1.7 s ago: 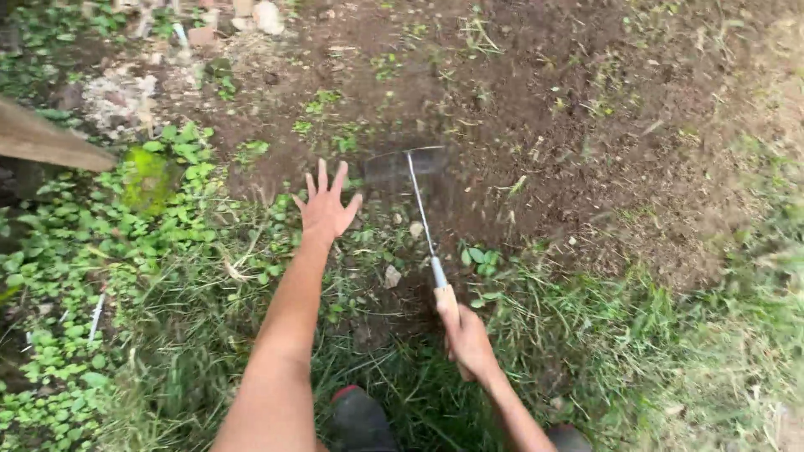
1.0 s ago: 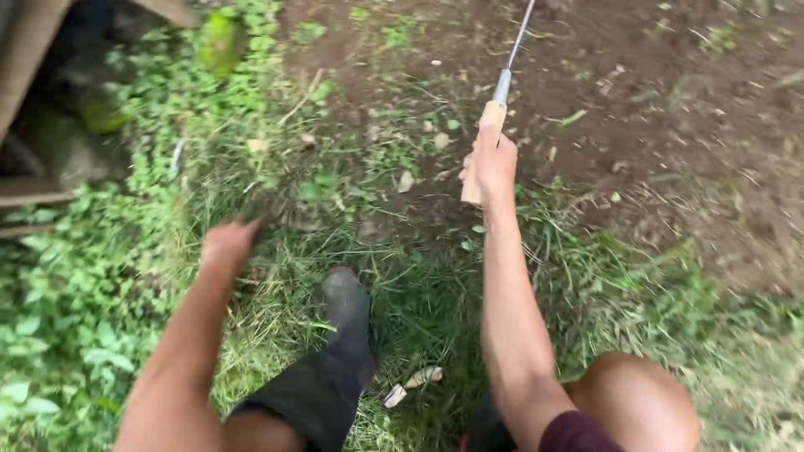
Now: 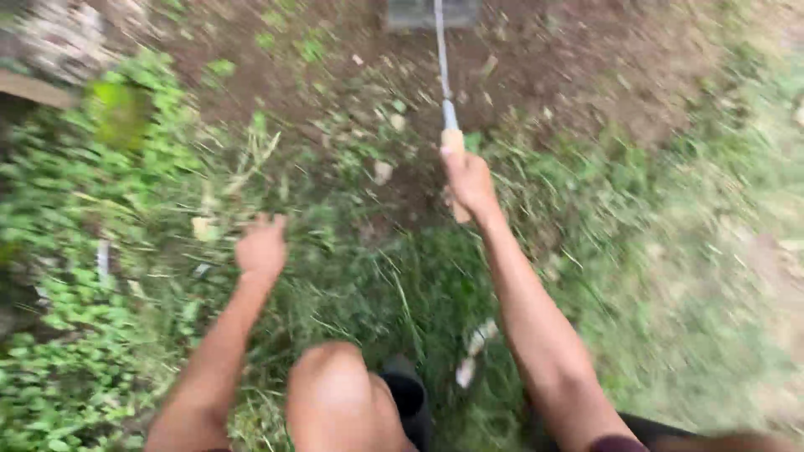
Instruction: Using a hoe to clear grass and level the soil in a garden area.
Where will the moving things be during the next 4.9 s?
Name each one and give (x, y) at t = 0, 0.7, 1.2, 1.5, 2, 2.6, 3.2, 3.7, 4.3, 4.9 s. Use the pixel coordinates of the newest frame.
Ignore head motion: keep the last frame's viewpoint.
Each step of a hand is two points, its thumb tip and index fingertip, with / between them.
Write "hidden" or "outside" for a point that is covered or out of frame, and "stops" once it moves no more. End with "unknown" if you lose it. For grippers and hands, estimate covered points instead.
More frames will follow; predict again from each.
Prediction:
hand hoe with wooden handle: (446, 90) (567, 147) (578, 171) (549, 169) (514, 200) (551, 188) (618, 268) (566, 292) (614, 211) (533, 269)
left hand: (275, 236)/(278, 220) (257, 245)/(254, 211) (416, 210)/(405, 190) (404, 209)/(395, 188) (415, 187)/(414, 151) (416, 184)/(417, 153) (485, 269)/(491, 230) (458, 206)/(463, 197) (453, 195)/(458, 177) (458, 194)/(463, 186)
right hand: (448, 150)/(449, 170) (549, 203)/(537, 219) (558, 233)/(546, 246) (528, 233)/(521, 250) (517, 263)/(521, 270) (540, 244)/(530, 263) (591, 323)/(576, 334) (551, 337)/(538, 356) (583, 263)/(563, 276) (522, 322)/(520, 326)

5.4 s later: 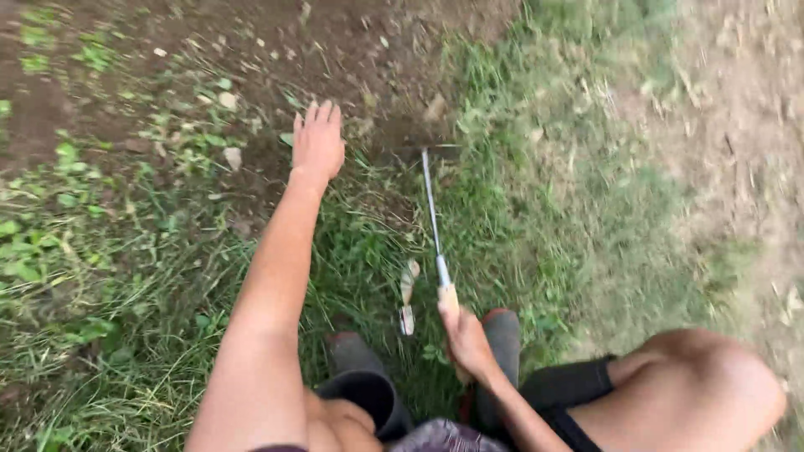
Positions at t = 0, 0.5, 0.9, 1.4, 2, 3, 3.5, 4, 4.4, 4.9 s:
hand hoe with wooden handle: (437, 245) (510, 67) (496, 130) (487, 114) (529, 128) (520, 107) (507, 118) (524, 92) (530, 130) (521, 176)
left hand: (334, 143)/(336, 112) (413, 229)/(421, 190) (426, 205)/(424, 172) (496, 128)/(484, 137) (531, 132)/(524, 158) (521, 117)/(516, 139) (507, 123)/(505, 140) (521, 95)/(519, 120) (533, 137)/(526, 163) (526, 180)/(521, 205)
right hand: (444, 308)/(447, 325) (503, 123)/(492, 131) (491, 186)/(486, 205) (497, 168)/(482, 183) (533, 190)/(517, 206) (528, 163)/(509, 181) (515, 166)/(494, 177) (523, 145)/(505, 168) (531, 182)/(508, 193) (527, 224)/(496, 228)

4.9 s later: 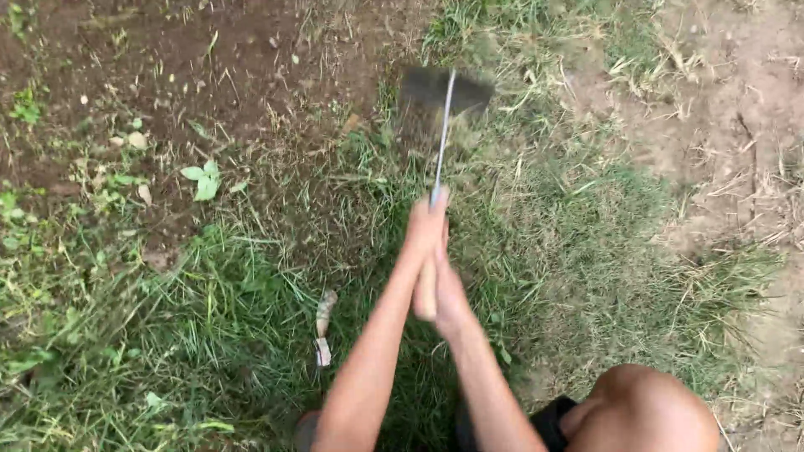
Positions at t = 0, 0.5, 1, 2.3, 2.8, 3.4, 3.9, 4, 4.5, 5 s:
hand hoe with wooden handle: (437, 186) (418, 241) (419, 253) (365, 120) (339, 285) (296, 309) (316, 309) (309, 244) (277, 153) (359, 263)
left hand: (443, 191)/(444, 218) (423, 241)/(426, 264) (425, 269)/(428, 290) (380, 132)/(379, 141) (355, 311)/(364, 320) (77, 228)/(81, 229) (136, 249)/(126, 249) (135, 253)/(125, 254) (126, 255)/(112, 256) (220, 233)/(187, 201)
right hand: (441, 241)/(416, 244) (426, 294)/(400, 296) (434, 329)/(411, 343) (379, 176)/(360, 180) (382, 347)/(372, 365) (336, 384)/(351, 377) (339, 361)/(355, 359) (334, 315)/(346, 321) (311, 229)/(332, 241) (387, 337)/(394, 354)

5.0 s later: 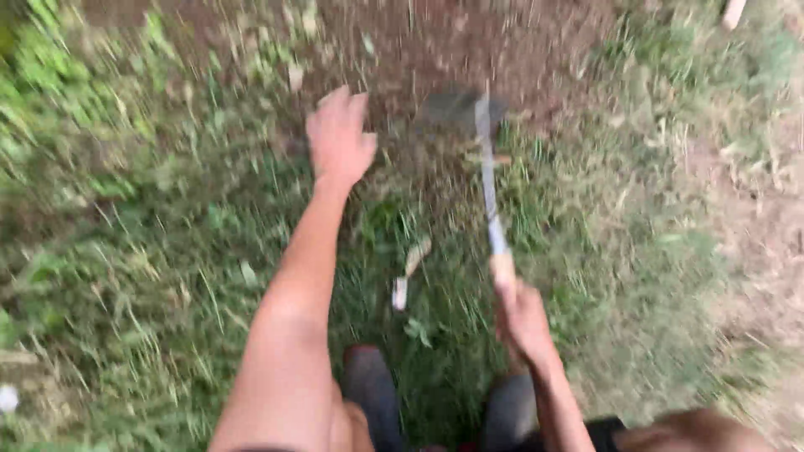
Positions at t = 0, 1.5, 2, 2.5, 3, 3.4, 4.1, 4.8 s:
hand hoe with wooden handle: (492, 213) (423, 291) (453, 167) (413, 207) (355, 280) (386, 135) (388, 262) (381, 142)
short wooden stick: hidden (402, 208) (362, 283) stops
left hand: (370, 136)/(359, 92) (300, 219)/(297, 163) (288, 255)/(290, 228) (294, 211)/(256, 173) (179, 147)/(153, 136) (248, 202)/(223, 181) (205, 176)/(184, 157) (221, 161)/(199, 143)
right hand: (498, 288)/(490, 308) (418, 369)/(418, 366) (443, 221)/(447, 229) (419, 280)/(415, 285) (371, 351)/(375, 336) (395, 206)/(407, 201) (396, 319)/(404, 317) (387, 228)/(399, 232)

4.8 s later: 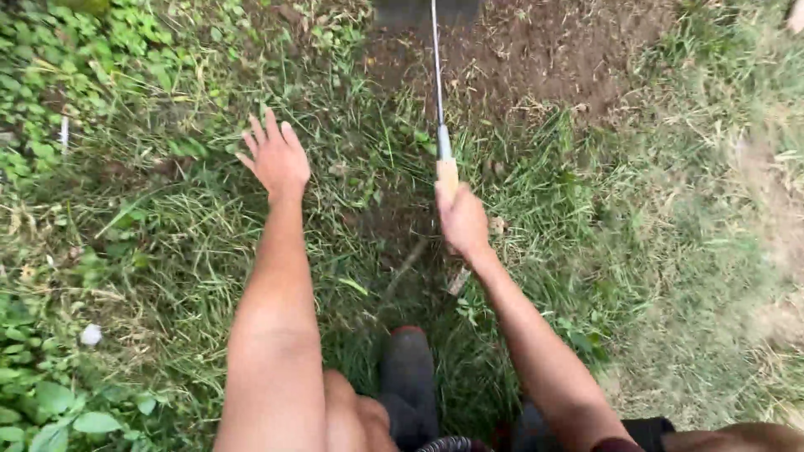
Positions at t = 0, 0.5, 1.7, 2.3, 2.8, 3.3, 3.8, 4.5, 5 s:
hand hoe with wooden handle: (441, 119) (431, 184) (394, 160) (348, 147) (299, 84) (217, 81) (268, 93) (362, 188) (326, 68)
left hand: (286, 128)/(266, 111) (292, 140)/(270, 118) (312, 151)/(310, 160) (244, 135)/(222, 125) (260, 201)/(225, 180) (259, 204)/(227, 177) (237, 198)/(204, 169) (255, 201)/(222, 179) (255, 142)/(216, 125)
right hand: (440, 205)/(449, 210) (438, 255)/(444, 251) (408, 230)/(419, 228) (374, 211)/(387, 221) (336, 149)/(339, 165) (246, 127)/(272, 135) (306, 146)/(330, 152) (397, 244)/(412, 258) (347, 125)/(368, 137)

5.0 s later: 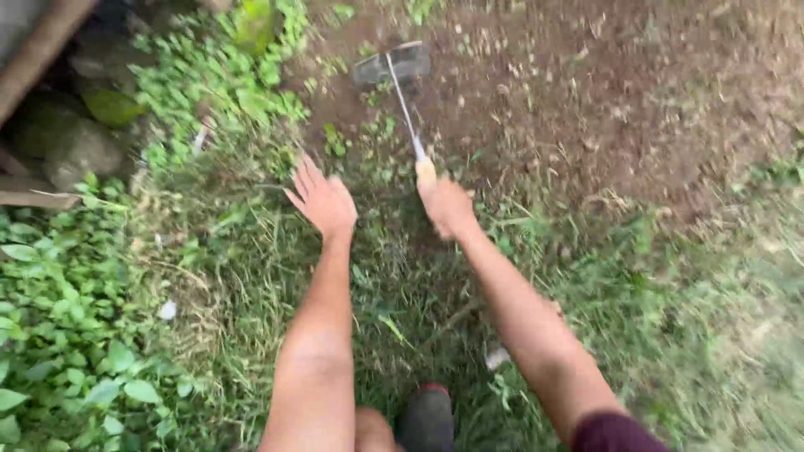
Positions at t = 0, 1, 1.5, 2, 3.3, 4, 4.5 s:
hand hoe with wooden handle: (415, 136) (650, 185) (597, 215) (550, 221) (541, 237) (547, 265) (526, 273)
clump of loose cut grass: hidden (365, 270) (365, 270) (365, 270) (365, 270) (313, 314) (309, 319)
left hand: (336, 186)/(309, 165) (417, 240)/(414, 222) (363, 283)/(337, 234) (372, 303)/(369, 283) (414, 288)/(433, 233) (313, 331)/(317, 328) (379, 330)/(383, 265)
right hand: (420, 188)/(436, 201) (623, 246)/(611, 272) (575, 262)/(570, 280) (509, 270)/(505, 275) (514, 278)/(520, 277) (521, 304)/(517, 314) (493, 316)/(493, 324)

